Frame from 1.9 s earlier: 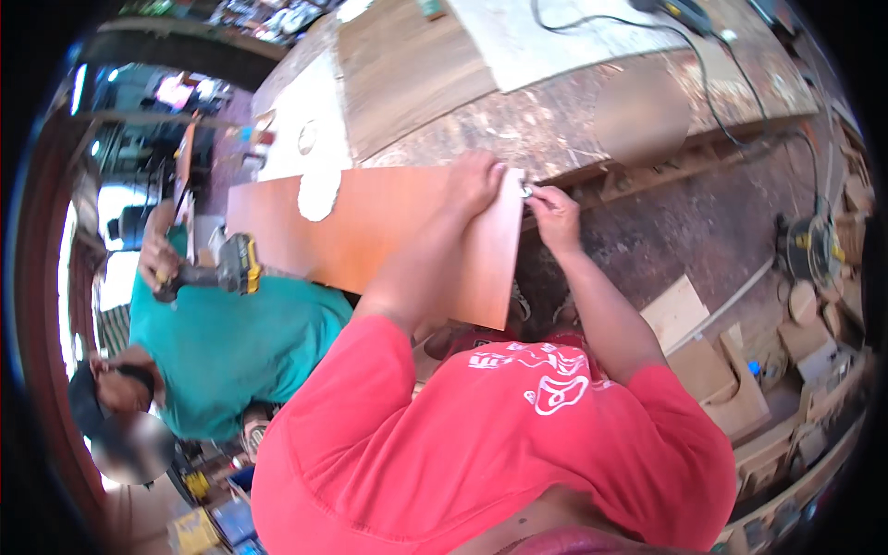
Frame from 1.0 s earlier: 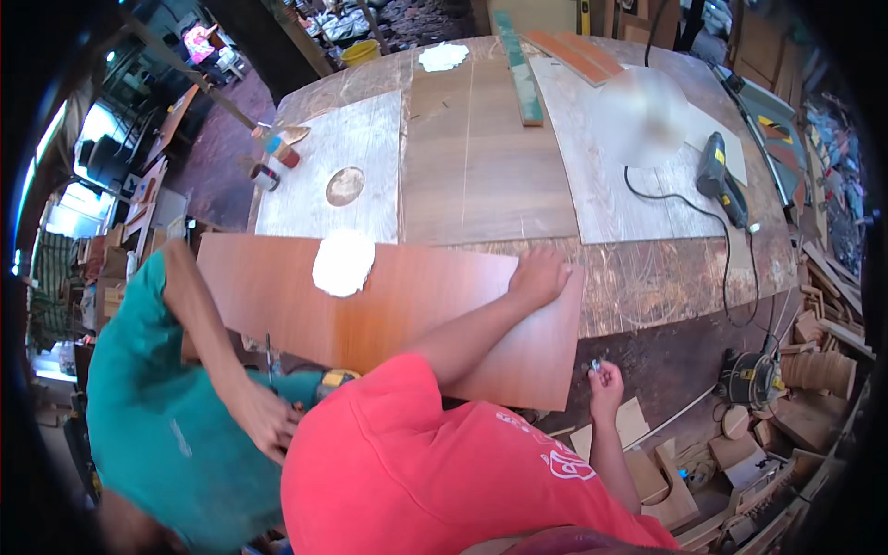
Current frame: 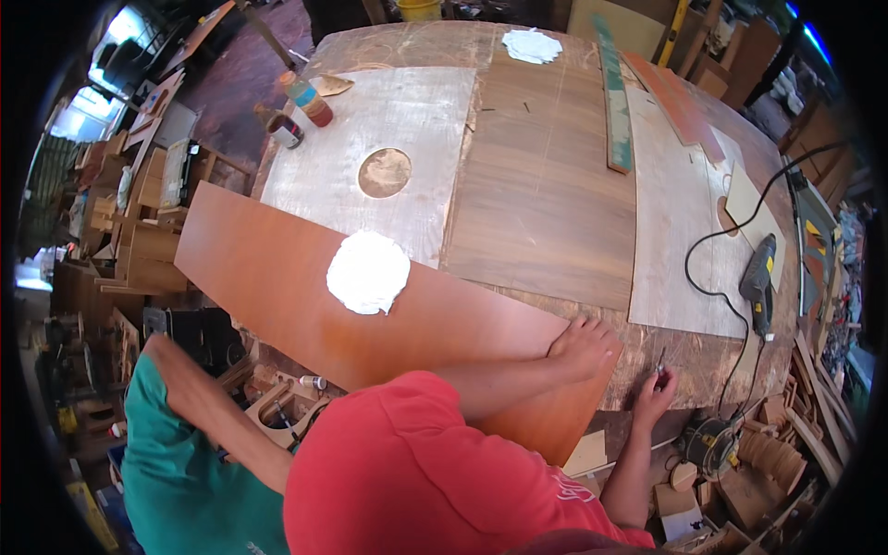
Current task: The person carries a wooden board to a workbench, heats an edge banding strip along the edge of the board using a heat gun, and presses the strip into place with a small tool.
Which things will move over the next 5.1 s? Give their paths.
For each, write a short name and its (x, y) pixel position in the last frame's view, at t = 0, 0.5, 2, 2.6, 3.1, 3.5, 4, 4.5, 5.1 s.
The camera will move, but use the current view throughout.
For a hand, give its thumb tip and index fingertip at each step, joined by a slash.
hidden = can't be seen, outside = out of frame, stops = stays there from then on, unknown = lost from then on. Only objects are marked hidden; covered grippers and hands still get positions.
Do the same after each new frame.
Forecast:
reddish-brown wooden board: (377, 333) (387, 328) (462, 336) (460, 342) (468, 410) (473, 406) (465, 420) stops
small metal edge tool: (660, 372) (650, 356) (644, 349) (644, 335) (592, 409) (570, 421) (587, 412) (594, 407) (584, 416)
left hand: (607, 352)/(609, 336) (608, 353)/(609, 339) (599, 349)/(608, 330) (596, 357)/(603, 338) (589, 382)/(600, 369) (589, 386)/(591, 378) (583, 407)/(584, 399) stops
right hand: (654, 373)/(660, 369) (650, 360)/(657, 351) (644, 359)/(652, 353) (644, 351)/(650, 346) (590, 415)/(598, 404) (568, 427)/(574, 421) (584, 418)/(586, 415) (591, 410)/(594, 407) (583, 418)/(585, 416)

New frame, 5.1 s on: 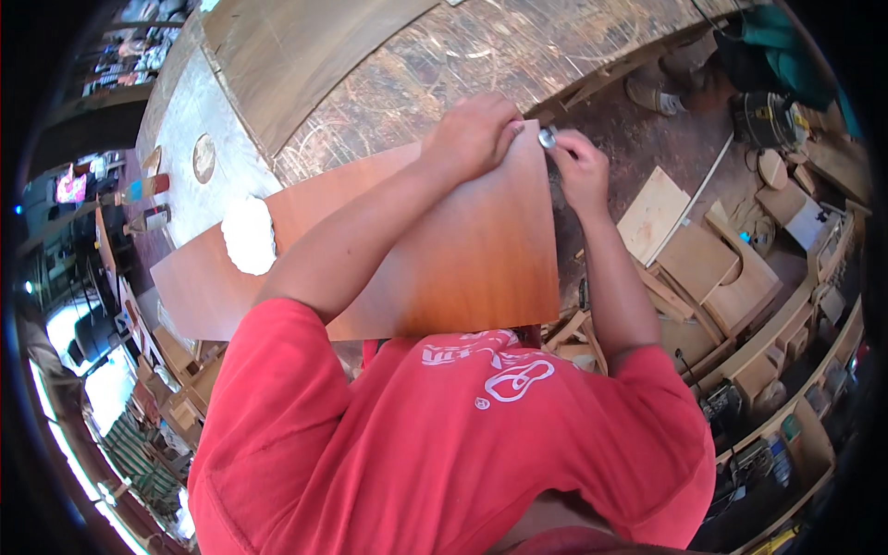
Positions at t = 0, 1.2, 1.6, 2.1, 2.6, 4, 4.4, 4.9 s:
reddish-brown wooden board: (393, 259) (408, 241) (405, 244) (406, 242) (408, 240) (399, 243) (400, 235) (393, 250)
small metal edge tool: (547, 137) (545, 113) (548, 112) (546, 132) (550, 166) (541, 193) (531, 128) (523, 129)
right hand: (548, 141)/(548, 136) (518, 117)/(517, 126) (518, 112)/(520, 120) (520, 137)/(523, 144) (526, 179)/(528, 184) (551, 194)/(546, 186) (542, 131)/(538, 124) (533, 135)/(531, 128)

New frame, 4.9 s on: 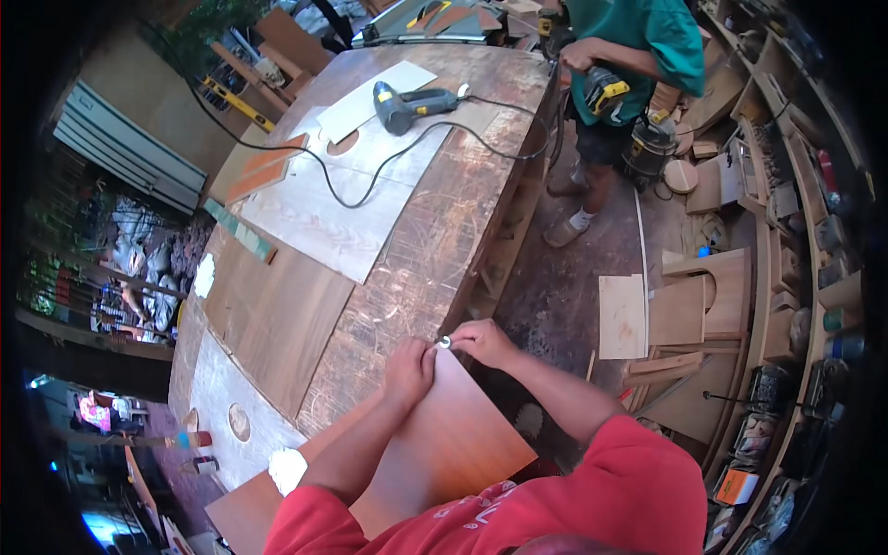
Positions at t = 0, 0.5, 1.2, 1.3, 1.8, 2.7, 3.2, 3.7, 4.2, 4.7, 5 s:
reddish-brown wooden board: (395, 458) (397, 455) (400, 457) (402, 458) (400, 452) (393, 459) (402, 455) (404, 443) (400, 448) (396, 443) (390, 439)
small metal edge tool: (445, 341) (442, 334) (443, 335) (447, 342) (485, 386) (453, 348) (445, 335) (461, 360) (463, 368) (472, 379) (462, 370)
right hand: (454, 341)/(451, 337) (451, 334)/(448, 330) (454, 340)/(451, 335) (456, 343)/(453, 339) (487, 379)/(483, 375) (459, 347)/(457, 344) (455, 339)/(454, 335) (472, 366)/(469, 361) (476, 373)/(474, 368) (483, 385)/(480, 381) (475, 377)/(472, 371)

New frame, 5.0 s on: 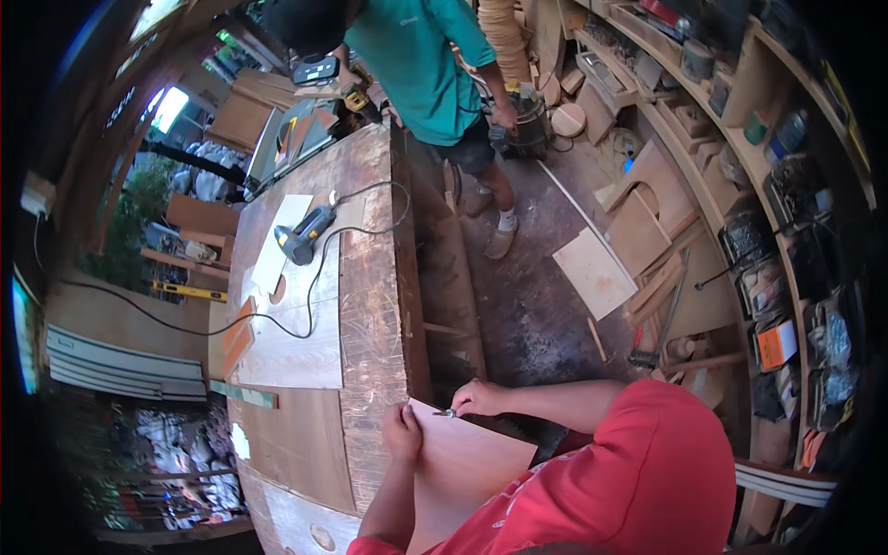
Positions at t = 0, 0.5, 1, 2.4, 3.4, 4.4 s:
reddish-brown wooden board: (427, 493) (428, 497) (430, 497) (436, 502) (440, 485) (443, 481)
small metal edge tool: (448, 413) (435, 409) (424, 392) (447, 416) (478, 410) (478, 410)
right hand: (461, 413)/(458, 409) (449, 410)/(447, 406) (434, 394)/(432, 392) (460, 409)/(455, 406) (484, 411)/(478, 408) (484, 408)/(478, 403)

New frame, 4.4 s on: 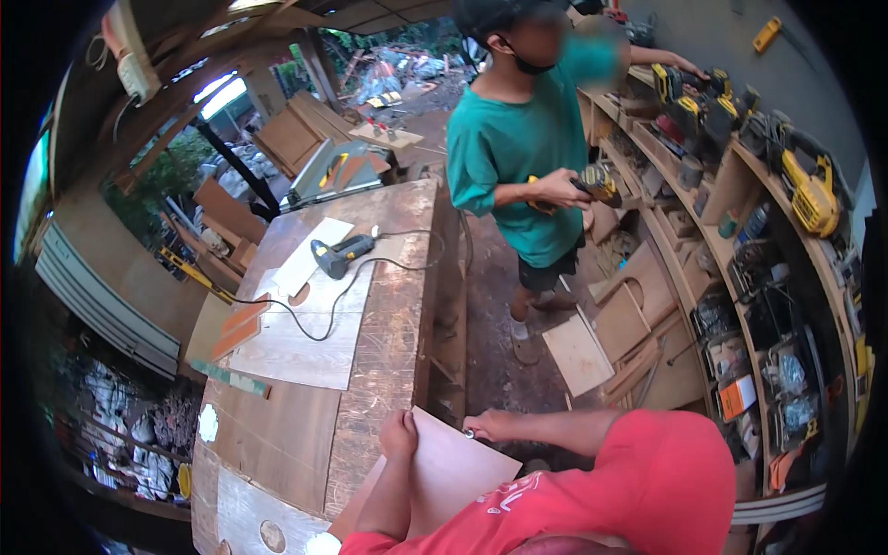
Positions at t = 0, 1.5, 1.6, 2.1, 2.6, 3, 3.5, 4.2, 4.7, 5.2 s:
reddish-brown wooden board: (420, 497) (418, 512) (419, 512) (424, 512) stops
small metal edge tool: (469, 433) (493, 443) (486, 438) (493, 440) (505, 447) (500, 442) (510, 448) (513, 452) (524, 458) (519, 456)
right hand: (475, 433)/(470, 427) (491, 438)/(488, 434) (486, 434)/(483, 430) (498, 437)/(494, 434) (505, 441)/(501, 438) (502, 438)/(499, 436) (509, 442)/(505, 439) (514, 448)/(513, 443) (522, 453)/(523, 447) (520, 453)/(521, 447)

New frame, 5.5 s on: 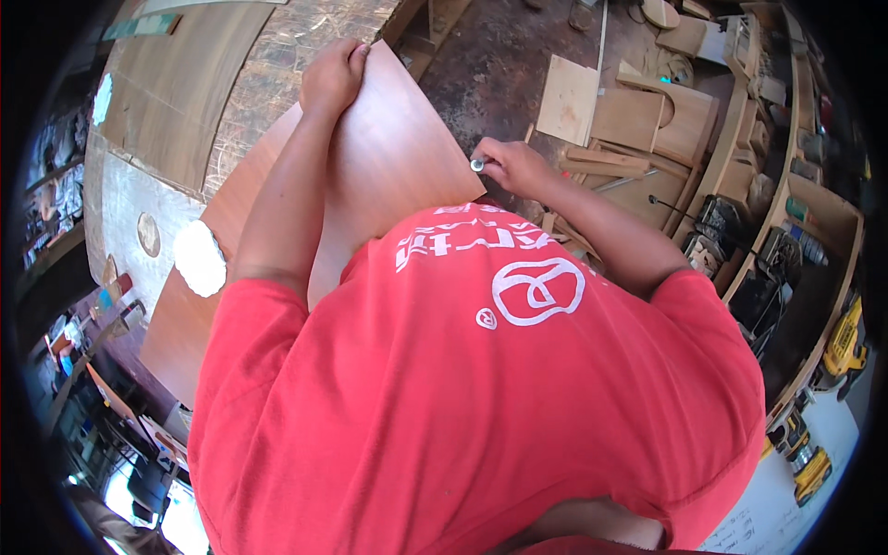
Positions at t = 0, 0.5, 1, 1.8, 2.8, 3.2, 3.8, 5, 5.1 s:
reddish-brown wooden board: (330, 211) (320, 206) (330, 181) (321, 158) (287, 167) (300, 156) (303, 166) (248, 222) (248, 221)
small metal edge tool: (477, 165) (508, 181) (481, 170) (476, 155) (463, 116) (456, 113) (473, 114) outside outside
left hand: (364, 42)/(358, 43) (357, 46)/(350, 49) (352, 48)/(349, 51) (338, 38)/(334, 43) (301, 38)/(293, 31) (302, 38)/(293, 30) (311, 45)/(299, 35) (335, 28)/(305, 24) (334, 40)/(299, 30)
right hand: (483, 163)/(481, 154) (492, 196)/(491, 178) (465, 178)/(460, 168) (459, 165)/(454, 155) (443, 122)/(437, 116) (436, 117)/(436, 112) (464, 124)/(462, 124) outside outside

